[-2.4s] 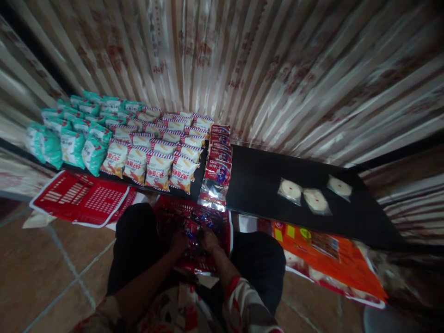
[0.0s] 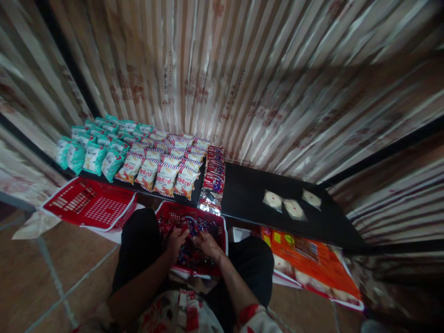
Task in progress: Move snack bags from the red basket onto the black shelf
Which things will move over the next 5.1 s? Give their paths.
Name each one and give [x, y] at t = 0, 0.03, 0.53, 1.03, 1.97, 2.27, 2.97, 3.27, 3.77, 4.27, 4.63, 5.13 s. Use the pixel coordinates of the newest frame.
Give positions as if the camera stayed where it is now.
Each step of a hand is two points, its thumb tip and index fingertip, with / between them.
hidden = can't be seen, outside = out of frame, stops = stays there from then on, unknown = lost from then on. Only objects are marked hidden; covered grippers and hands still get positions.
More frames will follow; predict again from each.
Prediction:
red and silver snack bag: [190, 234] [190, 233] [190, 229] [200, 222] [219, 203] [221, 195] [221, 173] [219, 168] [218, 164] [217, 158] stops
left hand: [190, 229]/[186, 232] [190, 229]/[186, 232] [189, 226]/[187, 224] [195, 215]/[191, 217] [215, 211]/[212, 210] [215, 201]/[214, 200] [217, 178]/[213, 170] [215, 174]/[215, 169] [215, 168]/[217, 167] [217, 164]/[217, 164] [219, 163]/[216, 162] [219, 161]/[216, 161]
right hand: [191, 237]/[191, 241] [191, 237]/[191, 241] [192, 235]/[192, 238] [200, 235]/[199, 232] [225, 210]/[222, 210] [229, 198]/[227, 199] [229, 175]/[233, 170] [226, 173]/[225, 171] [226, 168]/[223, 166] [223, 164]/[220, 162] stops

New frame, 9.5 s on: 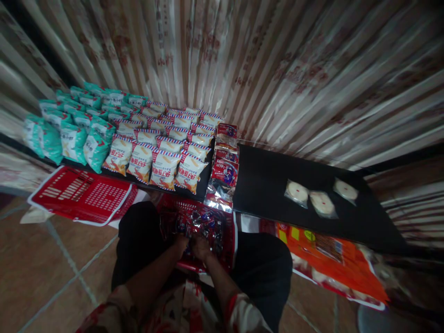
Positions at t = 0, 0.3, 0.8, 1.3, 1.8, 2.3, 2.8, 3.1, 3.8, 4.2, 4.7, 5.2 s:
red and silver snack bag: hidden hidden [195, 240] [194, 242] [195, 239] [201, 231] [214, 222] [224, 218] [251, 212] [250, 209] [244, 217] [240, 207]
left hand: [190, 239]/[191, 238] [192, 239]/[193, 239] [195, 236]/[193, 237] [193, 227]/[191, 231] [193, 220]/[192, 217] [202, 209]/[199, 205] [214, 203]/[209, 197] [220, 202]/[207, 187] [245, 212]/[248, 212] [243, 214]/[250, 219] [247, 220]/[248, 219] [240, 204]/[238, 203]

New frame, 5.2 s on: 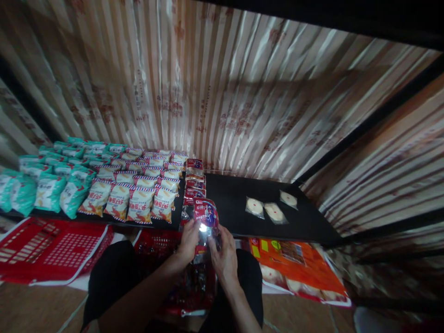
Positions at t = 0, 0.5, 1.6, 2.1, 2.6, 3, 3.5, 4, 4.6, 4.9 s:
red and silver snack bag: [205, 225] [202, 212] [199, 186] [197, 177] [196, 171] stops
left hand: [203, 221]/[203, 222] [200, 205]/[199, 209] unknown
right hand: [211, 237]/[217, 226] [210, 220]/[210, 213] [206, 190]/[206, 193] [206, 182]/[204, 182] unknown

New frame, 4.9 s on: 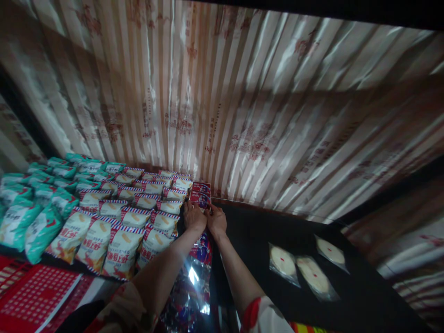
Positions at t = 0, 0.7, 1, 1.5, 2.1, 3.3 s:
left hand: [203, 210]/[196, 203] [202, 221]/[198, 214] [200, 233]/[200, 227] [192, 263]/[198, 257] [173, 315]/[186, 306] outside
right hand: [209, 211]/[208, 205] [211, 219]/[208, 215] [210, 232]/[205, 226] [205, 258]/[198, 251] [188, 308]/[179, 297] outside

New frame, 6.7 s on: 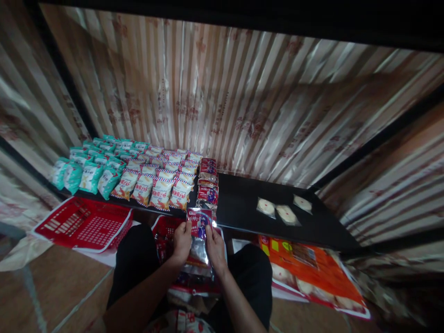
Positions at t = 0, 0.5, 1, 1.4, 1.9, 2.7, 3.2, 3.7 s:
red and silver snack bag: [200, 234] [206, 222] [212, 212] [213, 199] [211, 184] [208, 178] stops
left hand: [189, 221]/[191, 232] [195, 210]/[198, 219] [202, 209]/[202, 207] [205, 202]/[201, 194] [206, 193]/[206, 187] [205, 187]/[205, 183] [204, 189]/[205, 184] [204, 191]/[205, 185]
right hand: [208, 226]/[201, 231] [215, 224]/[208, 228] [220, 211]/[215, 220] [220, 197]/[217, 206] [219, 185]/[218, 185] [216, 181]/[215, 179] [213, 179]/[213, 175] [202, 176]/[204, 171]

